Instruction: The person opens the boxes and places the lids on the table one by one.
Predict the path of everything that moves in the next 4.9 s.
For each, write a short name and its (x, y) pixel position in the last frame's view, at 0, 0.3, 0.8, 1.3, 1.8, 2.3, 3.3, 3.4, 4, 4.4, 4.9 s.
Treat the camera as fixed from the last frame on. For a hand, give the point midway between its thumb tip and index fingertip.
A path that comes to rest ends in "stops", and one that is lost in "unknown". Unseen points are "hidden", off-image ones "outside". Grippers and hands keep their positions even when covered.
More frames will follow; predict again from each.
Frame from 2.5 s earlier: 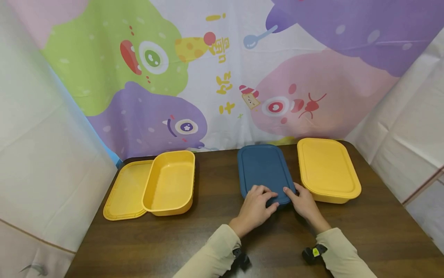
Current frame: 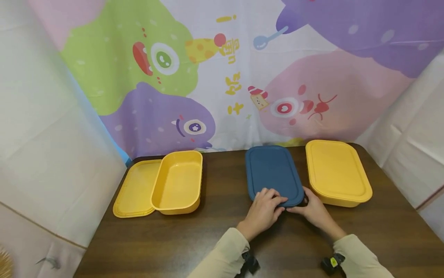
dark blue lid: (273, 175) (273, 175) (273, 175) (273, 174) (273, 174) (273, 171) (271, 165) (270, 165) (268, 162) (265, 161) (261, 158)
left hand: (281, 201) (281, 200) (281, 200) (281, 199) (281, 197) (279, 196) (275, 187) (274, 186) (270, 183) (267, 182) (261, 181)

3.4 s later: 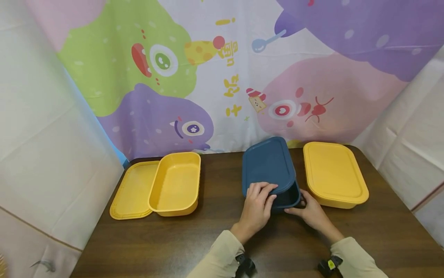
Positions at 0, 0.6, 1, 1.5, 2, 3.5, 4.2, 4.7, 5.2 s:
dark blue lid: (268, 166) (266, 163) (263, 162) (259, 160) (254, 158) (241, 161) (240, 164) (240, 165) (237, 168)
left hand: (272, 188) (268, 185) (265, 183) (260, 182) (252, 180) (235, 180) (235, 181) (237, 184) (234, 186)

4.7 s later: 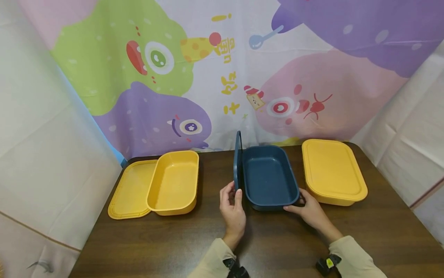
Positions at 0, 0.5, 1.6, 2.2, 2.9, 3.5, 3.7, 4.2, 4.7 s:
dark blue lid: (238, 164) (235, 166) (231, 172) (229, 174) (226, 176) (224, 176) (224, 177) stops
left hand: (235, 183) (232, 185) (227, 192) (224, 195) (221, 198) (219, 198) (219, 198) (216, 201) (216, 202)

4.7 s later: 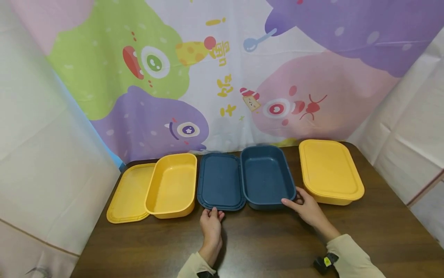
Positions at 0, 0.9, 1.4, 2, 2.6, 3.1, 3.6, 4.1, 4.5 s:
left hand: (214, 204) (220, 207) (220, 206) (228, 203) (233, 198) (240, 193) (245, 189) (253, 185) (261, 183)
right hand: (282, 190) (281, 190) (280, 189) (280, 188) (283, 189) (286, 191) (288, 189) (288, 184) (295, 181)

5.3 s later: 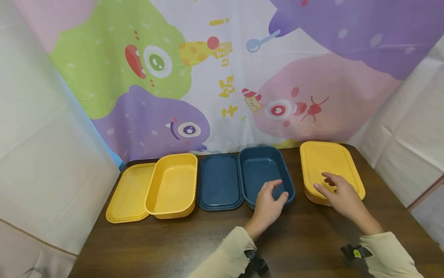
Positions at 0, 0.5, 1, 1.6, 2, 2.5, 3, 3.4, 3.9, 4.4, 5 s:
yellow lid: (332, 171) (332, 171) (332, 171) (332, 171) (332, 171) (331, 171) (331, 171) (330, 172) (328, 172) (325, 173) (319, 174)
yellow box: (332, 189) (332, 189) (332, 189) (332, 189) (332, 189) (332, 190) (331, 189) (330, 190) (329, 190) (326, 191) (321, 192)
left hand: (279, 183) (292, 185) (304, 190) (305, 194) (306, 196) (304, 195) (306, 195) (307, 195) (306, 196) (304, 199) (302, 202)
right hand: (311, 177) (318, 176) (329, 177) (340, 179) (347, 179) (349, 183) (350, 184) (349, 185) (347, 185) (344, 184) (338, 185)

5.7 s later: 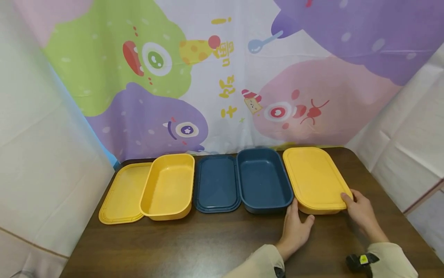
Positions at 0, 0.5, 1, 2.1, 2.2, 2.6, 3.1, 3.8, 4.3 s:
right hand: (337, 188) (337, 188) (338, 188) (312, 199) (311, 200) (308, 204) (306, 204) (308, 202) (309, 199)

